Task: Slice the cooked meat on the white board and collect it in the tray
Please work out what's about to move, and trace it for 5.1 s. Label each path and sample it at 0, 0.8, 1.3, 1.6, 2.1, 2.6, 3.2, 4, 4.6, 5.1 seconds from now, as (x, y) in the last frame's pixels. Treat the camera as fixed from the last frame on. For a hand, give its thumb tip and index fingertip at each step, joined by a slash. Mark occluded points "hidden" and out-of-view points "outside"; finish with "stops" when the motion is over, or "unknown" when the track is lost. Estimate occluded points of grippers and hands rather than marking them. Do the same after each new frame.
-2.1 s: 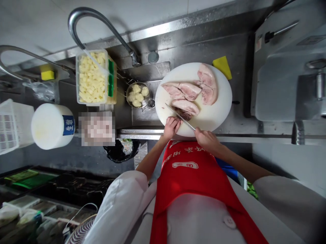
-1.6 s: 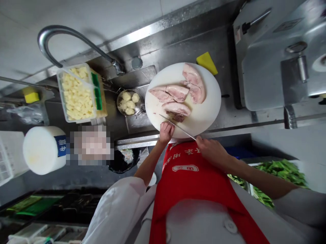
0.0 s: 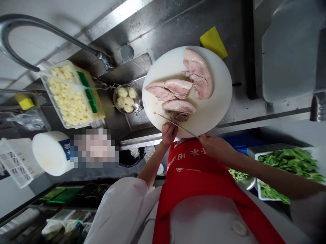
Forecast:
steel cleaver: (179, 126) (180, 129) (174, 124) (181, 129) (174, 117) (181, 129) (174, 127) (173, 126) (175, 127) (175, 113)
right hand: (206, 143)/(202, 142) (210, 146)/(205, 145) (200, 139)/(197, 138) (206, 144)/(203, 144) (195, 133)/(194, 132) (209, 148)/(206, 148) (204, 145)/(200, 144) (200, 143)/(196, 143) (198, 142)/(194, 142) (190, 126)/(193, 124)

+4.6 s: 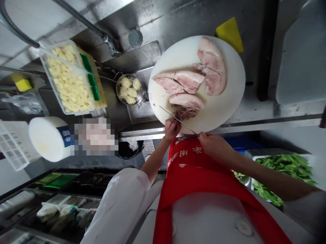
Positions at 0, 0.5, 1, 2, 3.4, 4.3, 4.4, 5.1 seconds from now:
steel cleaver: (180, 121) (182, 107) (183, 115) (186, 119) (162, 106) (168, 109) (175, 114) (173, 112)
right hand: (203, 139)/(199, 138) (197, 122)/(199, 120) (202, 131)/(203, 129) (205, 133)/(209, 132) (181, 120)/(186, 118) (186, 123)/(192, 123) (195, 129)/(200, 128) (192, 129)/(197, 128)

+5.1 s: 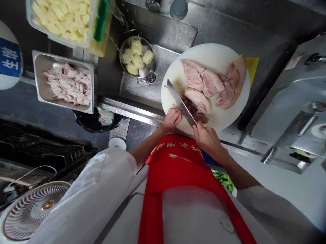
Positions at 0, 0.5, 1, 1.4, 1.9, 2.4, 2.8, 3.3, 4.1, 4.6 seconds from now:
steel cleaver: (182, 104) (195, 107) (190, 125) (188, 128) (182, 109) (186, 129) (179, 104) (181, 119) (181, 122) (179, 104)
bunch of meat slices: (196, 113) (190, 109) (193, 112) stops
right hand: (193, 127)/(196, 129) (203, 134)/(205, 137) (200, 146)/(201, 148) (203, 152)/(200, 151) (197, 134)/(195, 134) (201, 151)/(198, 150) (191, 126)/(189, 125) (200, 146)/(196, 145) (199, 147)/(195, 145) (191, 128)/(188, 127)

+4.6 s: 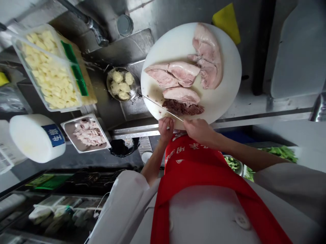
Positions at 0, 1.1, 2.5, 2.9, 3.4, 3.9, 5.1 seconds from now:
steel cleaver: (164, 109) (179, 127) (177, 126) (160, 110) (167, 119) (174, 124) (160, 113)
right hand: (187, 125)/(185, 125) (204, 144)/(201, 143) (201, 143)/(199, 142) (181, 125)/(180, 124) (190, 136)/(188, 135) (198, 141)/(195, 140) (179, 128)/(181, 126)

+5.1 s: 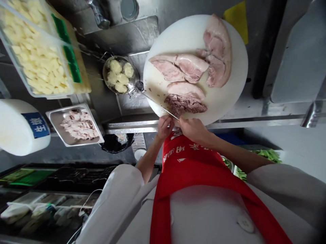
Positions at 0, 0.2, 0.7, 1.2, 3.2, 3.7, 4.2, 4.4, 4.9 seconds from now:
steel cleaver: (162, 107) (166, 113) (148, 97) (229, 106) (88, 142) (125, 135) (148, 135) (164, 141) (212, 164)
bunch of meat slices: (186, 104) (186, 104) (186, 104) (186, 106) (87, 130) (87, 126) (84, 123) (82, 128) (82, 128)
left hand: (173, 121)/(173, 119) (172, 121)/(173, 119) (173, 122)/(173, 118) (179, 114)/(172, 102) (75, 129)/(73, 127) (78, 123)/(80, 122) (73, 119)/(78, 121) (71, 116)/(77, 114) (179, 108)/(177, 98)
right hand: (182, 124)/(183, 123) (189, 131)/(189, 131) (173, 115)/(174, 114) (226, 136)/(229, 149) (103, 151)/(109, 150) (133, 153)/(144, 155) (151, 159)/(161, 159) (164, 167)/(174, 165) (200, 181)/(202, 185)

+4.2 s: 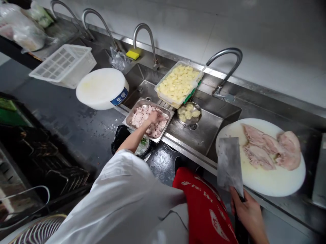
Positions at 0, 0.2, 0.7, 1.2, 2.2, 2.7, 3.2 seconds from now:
steel cleaver: (230, 165) (249, 179) (305, 234) (295, 214) (240, 181) (176, 135) (224, 169)
left hand: (162, 116)/(160, 118) (173, 115)/(173, 116) (249, 161)/(251, 154) (258, 169)/(257, 165) (249, 176)/(252, 164) (151, 124)/(146, 116) (148, 121)/(148, 117)
right hand: (227, 189)/(230, 197) (248, 206)/(248, 212) outside (298, 239)/outside (239, 196)/(235, 203) (177, 151)/(179, 156) (215, 187)/(218, 199)

